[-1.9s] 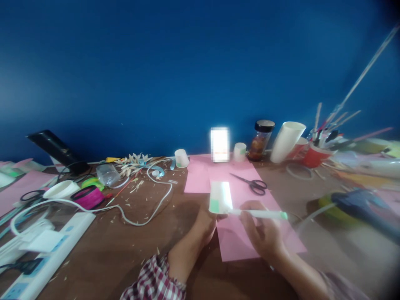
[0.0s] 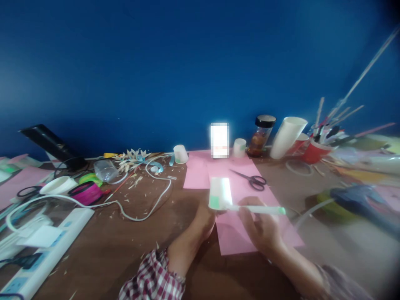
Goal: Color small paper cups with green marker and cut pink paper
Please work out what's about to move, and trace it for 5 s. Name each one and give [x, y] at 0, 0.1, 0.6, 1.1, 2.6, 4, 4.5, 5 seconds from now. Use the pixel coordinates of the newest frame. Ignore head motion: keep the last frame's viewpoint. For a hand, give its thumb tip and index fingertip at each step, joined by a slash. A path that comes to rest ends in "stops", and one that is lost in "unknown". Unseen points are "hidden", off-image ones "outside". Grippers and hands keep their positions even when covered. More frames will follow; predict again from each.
white marker with green end: [257, 209] [256, 209] [256, 208] [256, 207] [263, 204] [264, 203] [264, 206] [260, 206]
right hand: [242, 208]/[240, 208] [242, 208]/[240, 208] [243, 207]/[241, 207] [244, 206]/[242, 208] [249, 202]/[247, 205] [249, 201]/[247, 201] [247, 204]/[245, 203] [245, 205]/[244, 205]

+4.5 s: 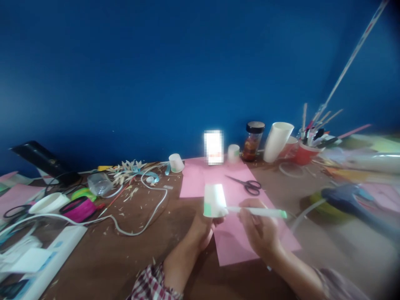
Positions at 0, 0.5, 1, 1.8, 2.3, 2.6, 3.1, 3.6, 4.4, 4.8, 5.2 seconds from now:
white paper cup with green patch: [215, 201] [215, 200] [215, 200] [215, 200] [215, 200] [216, 201] [215, 200] [214, 200] [204, 196] [205, 197] [208, 198]
white marker with green end: [258, 212] [254, 212] [253, 213] [253, 214] [257, 214] [258, 214] [263, 204] [258, 211] [259, 207] [256, 208] [254, 214]
left hand: [229, 209]/[222, 207] [227, 205]/[223, 207] [226, 204]/[222, 207] [226, 204]/[220, 207] [227, 208]/[223, 208] [228, 207]/[223, 207] [225, 207]/[220, 205] [225, 206]/[219, 203] [210, 198]/[208, 197] [210, 199]/[205, 201] [215, 200]/[208, 201]
right hand: [242, 211]/[240, 210] [240, 212]/[239, 212] [239, 213]/[237, 213] [239, 214]/[238, 213] [241, 212]/[240, 211] [242, 211]/[241, 210] [248, 200]/[246, 195] [243, 207]/[241, 206] [244, 205]/[242, 203] [242, 208]/[240, 207] [239, 213]/[237, 211]

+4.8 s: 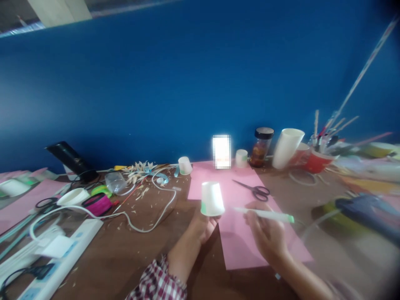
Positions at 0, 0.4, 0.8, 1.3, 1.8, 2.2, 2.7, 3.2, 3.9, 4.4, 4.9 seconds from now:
white paper cup with green patch: [212, 199] [216, 201] [215, 199] [203, 193] [203, 193] [206, 194] [207, 194] [208, 194] [208, 195] [216, 200] [219, 203]
white marker with green end: [264, 213] [261, 219] [260, 214] [240, 212] [243, 210] [240, 205] [248, 202] [262, 196] stops
left hand: [217, 202]/[213, 203] [222, 203]/[216, 203] [222, 206]/[216, 203] [208, 194]/[207, 191] [206, 194]/[205, 191] [210, 195]/[208, 195] [211, 197]/[209, 194] [211, 198]/[208, 196] [211, 197]/[209, 195] [219, 205]/[215, 198] [223, 209]/[219, 199]
right hand: [249, 212]/[247, 211] [246, 217]/[244, 215] [245, 211]/[241, 205] [245, 210]/[234, 198] [244, 204]/[238, 196] [240, 212]/[234, 206] [251, 207]/[250, 202] [262, 201]/[265, 197] [257, 199]/[264, 197] [248, 200]/[252, 199] [242, 208]/[243, 201]

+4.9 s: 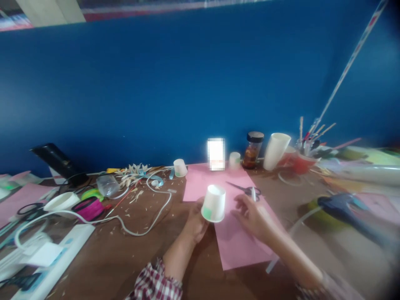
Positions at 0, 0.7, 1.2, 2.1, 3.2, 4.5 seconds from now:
white paper cup with green patch: [214, 203] [221, 205] [226, 200] [215, 195] [209, 193] [193, 191]
left hand: [217, 209]/[214, 200] [222, 210]/[219, 200] [213, 201]/[221, 197] [222, 207]/[217, 195] [216, 203]/[207, 191] [193, 196]/[204, 203]
right hand: [235, 208]/[236, 201] [225, 220]/[224, 200] [228, 213]/[229, 194] [230, 212]/[229, 195] [214, 197]/[214, 185] [202, 194]/[201, 184]

